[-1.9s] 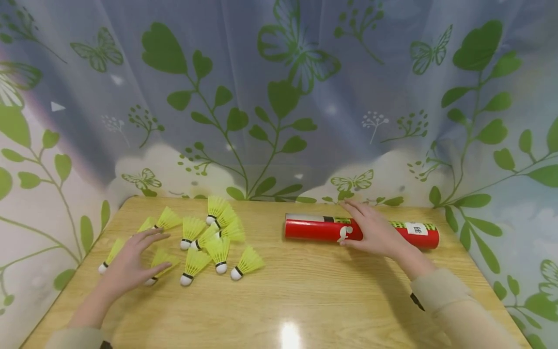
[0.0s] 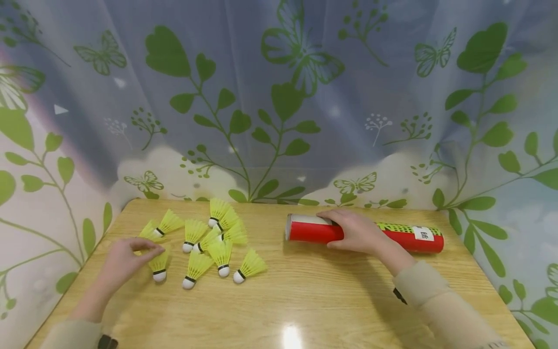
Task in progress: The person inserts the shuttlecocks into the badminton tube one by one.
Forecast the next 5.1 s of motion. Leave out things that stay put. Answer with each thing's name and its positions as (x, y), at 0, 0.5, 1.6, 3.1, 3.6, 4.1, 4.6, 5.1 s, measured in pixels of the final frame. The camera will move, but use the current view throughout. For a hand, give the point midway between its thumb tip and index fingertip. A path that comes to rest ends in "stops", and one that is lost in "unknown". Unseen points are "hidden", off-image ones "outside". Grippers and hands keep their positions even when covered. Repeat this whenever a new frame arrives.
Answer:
red shuttlecock tube: (364, 234) (356, 230) (349, 226) stops
yellow shuttlecock: (158, 264) (175, 232) (245, 195) (284, 204) stops
left hand: (169, 245) (175, 216) (240, 181) (287, 204) (288, 209) (270, 204) (230, 215) (211, 233)
right hand: (321, 227) (318, 223) (316, 219) stops

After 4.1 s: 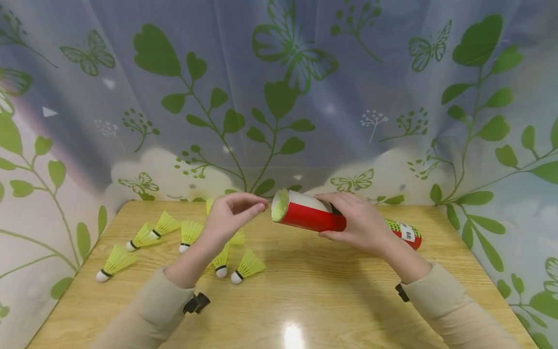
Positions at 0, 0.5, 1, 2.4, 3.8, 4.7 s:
yellow shuttlecock: (194, 270) (194, 270) (194, 270) (194, 272) (190, 246) (217, 213)
left hand: (266, 204) (226, 215) (207, 234) (198, 251) (184, 238) (208, 205)

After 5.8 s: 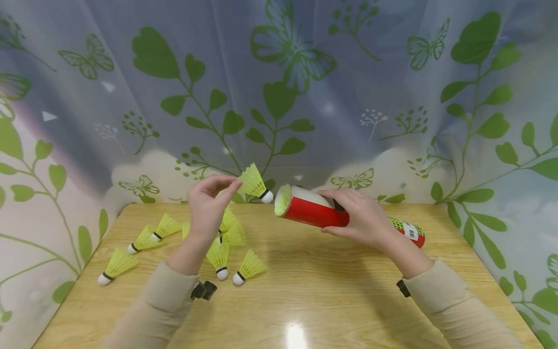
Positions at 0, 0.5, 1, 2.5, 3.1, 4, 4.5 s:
yellow shuttlecock: (255, 184) (274, 190) (282, 195) (282, 201) stops
left hand: (244, 180) (261, 186) (275, 197) (278, 210) (248, 216) (214, 231) (214, 238)

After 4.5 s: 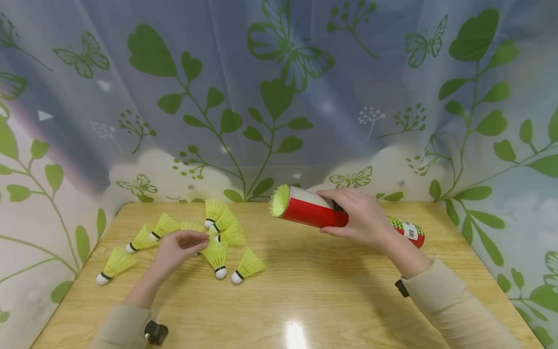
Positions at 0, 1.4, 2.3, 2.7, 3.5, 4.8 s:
yellow shuttlecock: (217, 258) (220, 256) (229, 238) (234, 224) (240, 199) (275, 195)
left hand: (212, 237) (212, 245) (216, 235) (221, 224) (224, 201) (263, 199)

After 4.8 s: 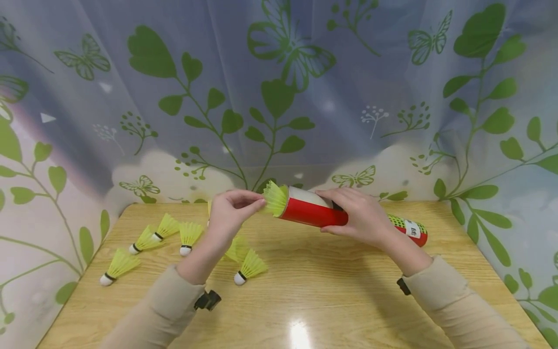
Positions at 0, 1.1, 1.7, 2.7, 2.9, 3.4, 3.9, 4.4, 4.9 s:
left hand: (265, 199) (281, 207) (283, 209) (229, 219) (218, 225) (190, 238) (168, 243) (144, 242) (133, 239)

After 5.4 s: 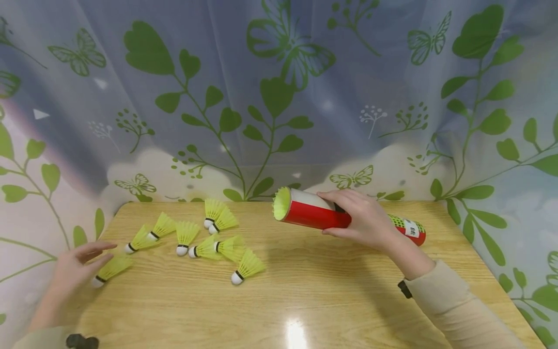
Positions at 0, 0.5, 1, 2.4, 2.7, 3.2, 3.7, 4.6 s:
yellow shuttlecock: (112, 269) (110, 272) (109, 273) (166, 212) (177, 199) (209, 191) (241, 188) (277, 195)
left hand: (125, 246) (125, 251) (124, 251) (163, 201) (173, 190) (200, 181) (230, 178) (275, 196)

